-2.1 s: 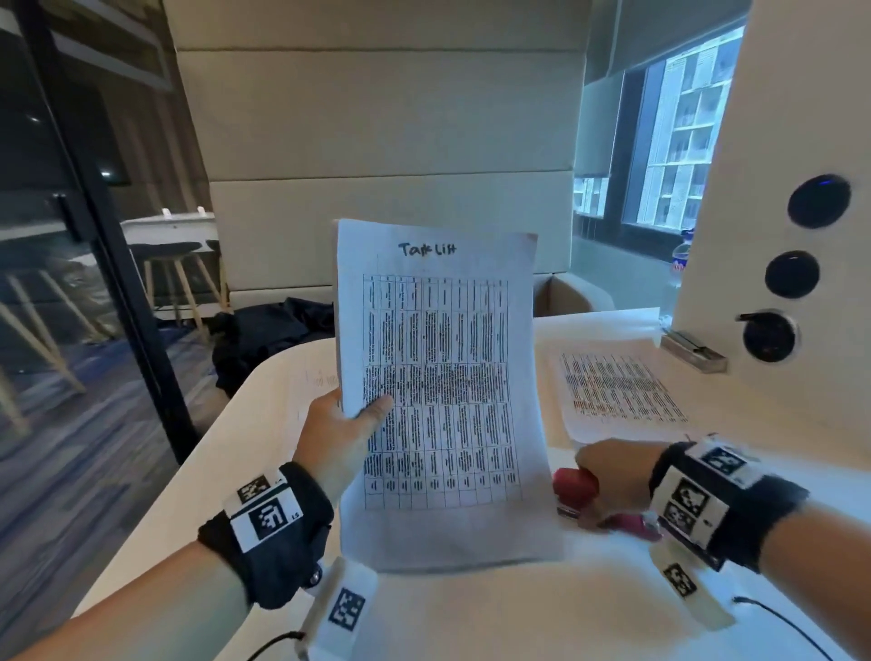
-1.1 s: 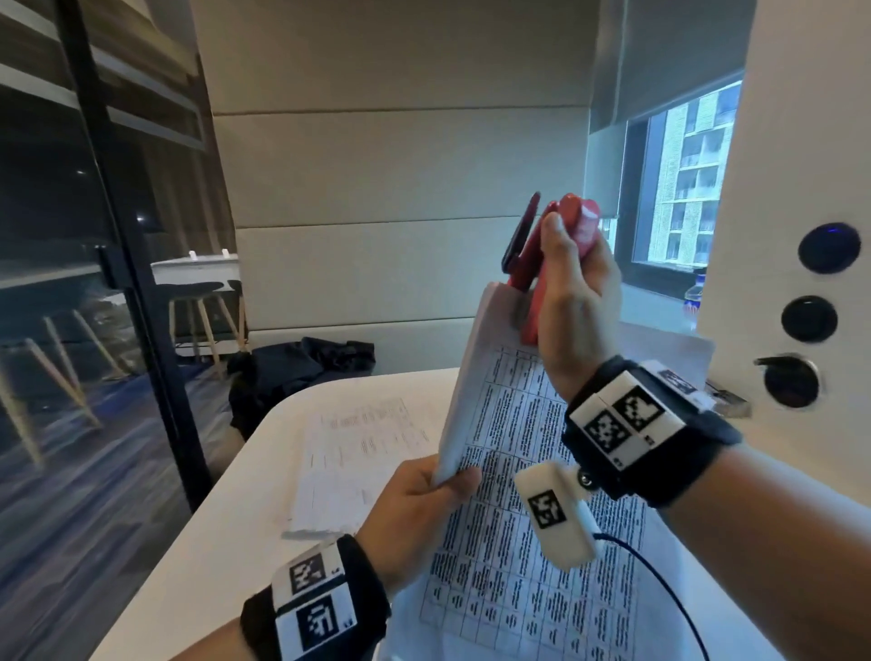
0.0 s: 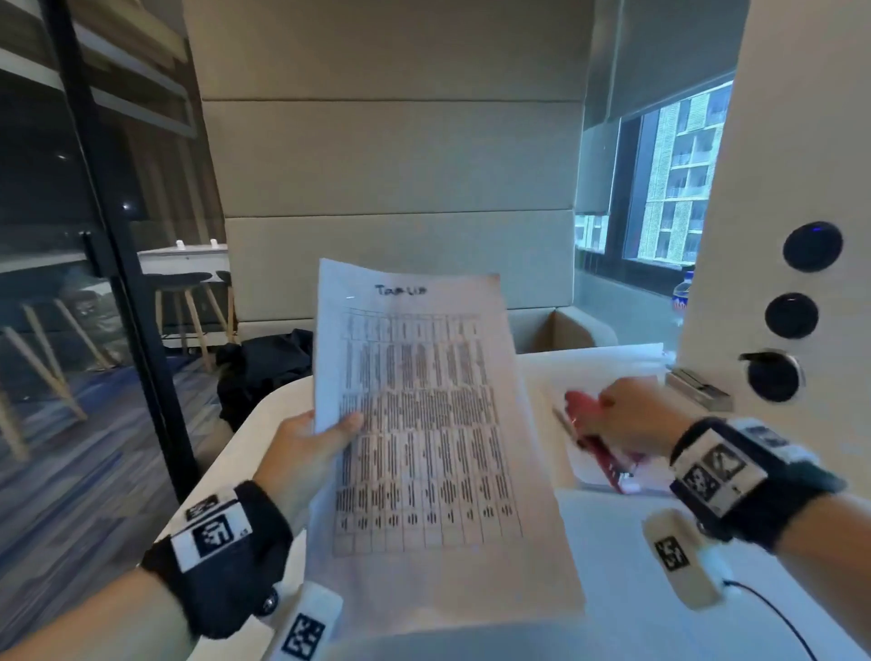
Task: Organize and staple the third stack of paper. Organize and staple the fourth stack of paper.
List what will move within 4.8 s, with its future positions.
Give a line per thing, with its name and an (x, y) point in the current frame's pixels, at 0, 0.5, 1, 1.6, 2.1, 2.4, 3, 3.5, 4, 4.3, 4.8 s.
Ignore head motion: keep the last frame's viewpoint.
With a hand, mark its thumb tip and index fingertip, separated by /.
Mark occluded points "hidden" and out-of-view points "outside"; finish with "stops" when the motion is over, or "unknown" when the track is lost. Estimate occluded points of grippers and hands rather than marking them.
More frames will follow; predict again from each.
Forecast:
paper stack titled Task List: (425, 429) (450, 392) (490, 360) (612, 422) stops
red stapler: (599, 436) (602, 569) stops
paper stack with printed tables: (335, 445) (335, 445) (335, 445) (335, 445) (335, 445) (335, 445) (337, 449) (344, 405) (378, 429) (384, 584) outside
left hand: (360, 413)/(370, 418) (390, 381)/(398, 377) (446, 375)/(445, 383) (405, 451)/(403, 461) (372, 463)/(363, 476) (355, 471)/(336, 479) (332, 443)/(318, 425) (312, 442)/(328, 404) (308, 385)/(328, 373) (341, 432)/(353, 417) (389, 533)/(402, 493)
right hand: (570, 397)/(601, 442) (539, 568)/(550, 506) (585, 442)/(586, 441) (666, 463)/(656, 452) (448, 460)/(459, 448) (386, 522)/(393, 484) (394, 531)/(394, 490) (403, 524)/(407, 484) (478, 345)/(492, 349) (512, 507)/(517, 503) (560, 603)/(574, 600)

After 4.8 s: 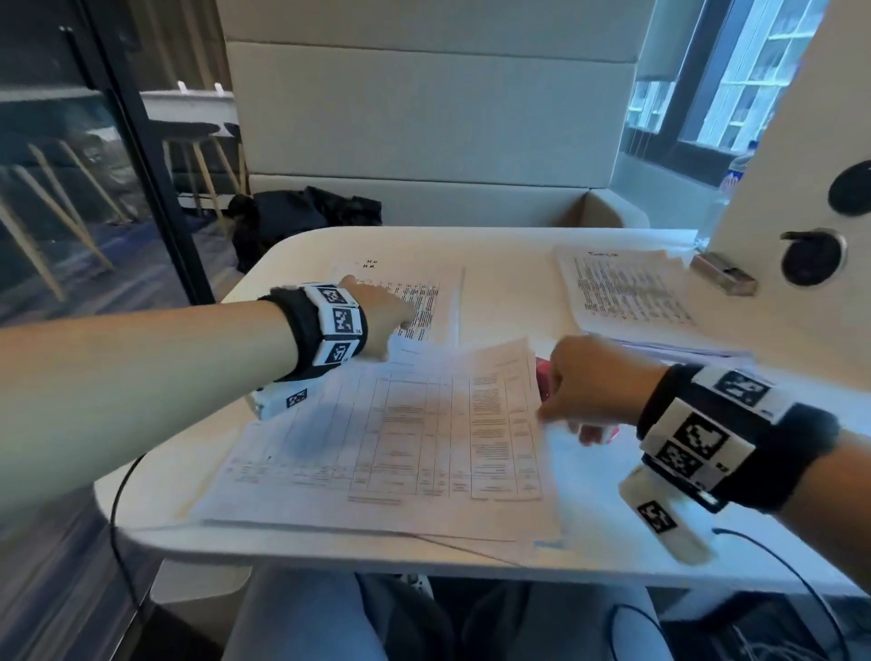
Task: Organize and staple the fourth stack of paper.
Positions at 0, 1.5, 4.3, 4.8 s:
red stapler: (547, 382) (514, 416) (558, 407) (620, 379)
paper stack with printed tables: (395, 443) (402, 470) stops
left hand: (393, 354)/(407, 325) (510, 480)/(517, 383) (480, 484)/(510, 370) unknown
right hand: (543, 415)/(556, 413) (512, 432)/(501, 400) (510, 426)/(533, 399) (504, 411)/(504, 401)

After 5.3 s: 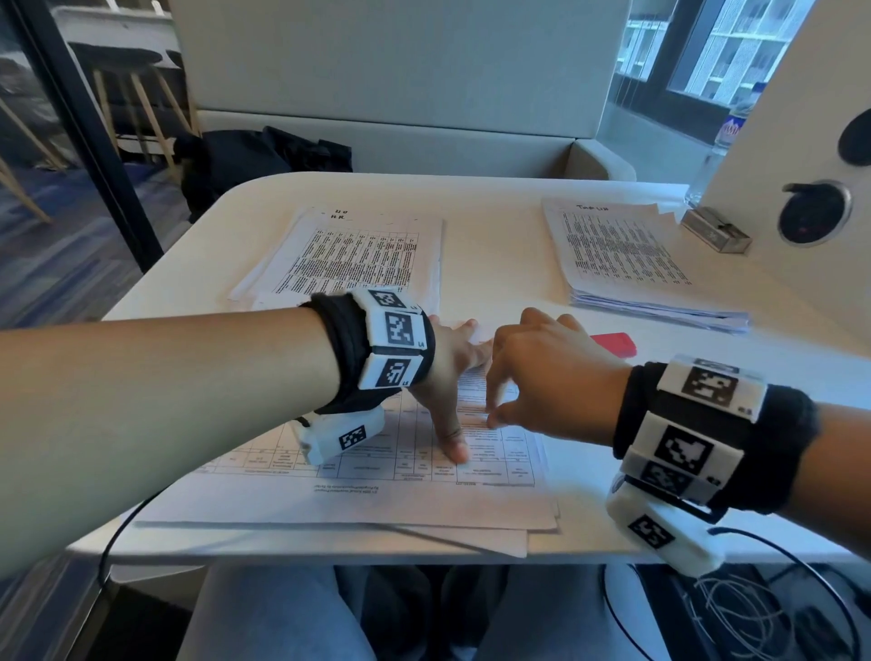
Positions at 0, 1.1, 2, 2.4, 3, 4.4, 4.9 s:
left hand: (460, 449)/(481, 352) (468, 465)/(482, 360) (505, 406)/(502, 409) (474, 369)/(454, 381) unknown
right hand: (471, 415)/(480, 406) (486, 390)/(497, 393) (503, 441)/(513, 397) (497, 433)/(485, 386) unknown

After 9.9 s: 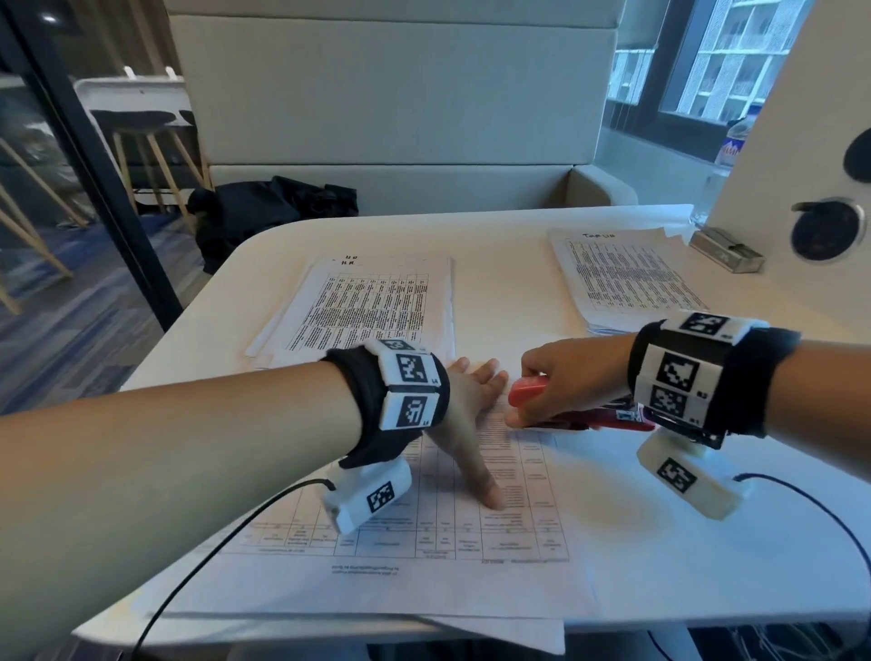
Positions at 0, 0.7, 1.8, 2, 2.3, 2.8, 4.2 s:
red stapler: (572, 408) (572, 400) (592, 396) (592, 393) (585, 413) (574, 418) hidden
left hand: (502, 496)/(507, 367) (499, 499)/(503, 369) (508, 512)/(487, 421) (505, 510)/(482, 450) (508, 489)/(512, 434) (514, 445)/(510, 444) unknown
right hand: (503, 420)/(533, 398) (501, 420)/(535, 387) (542, 406)/(551, 383) (554, 401)/(550, 379) (547, 413)/(546, 393) (530, 448)/(545, 399) unknown

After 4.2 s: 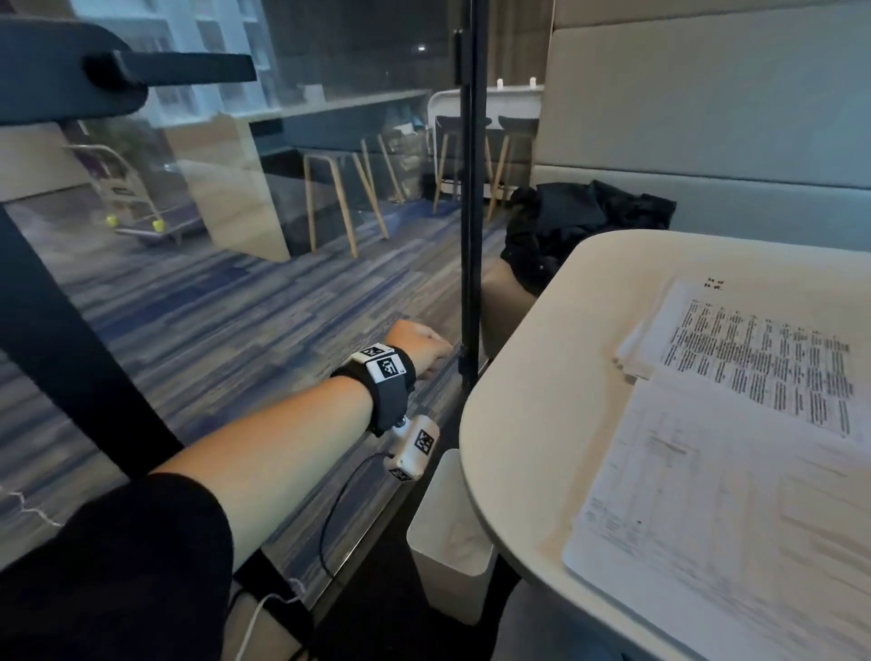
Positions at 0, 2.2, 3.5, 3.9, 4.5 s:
paper stack with printed tables: (749, 518) (749, 518) outside outside outside

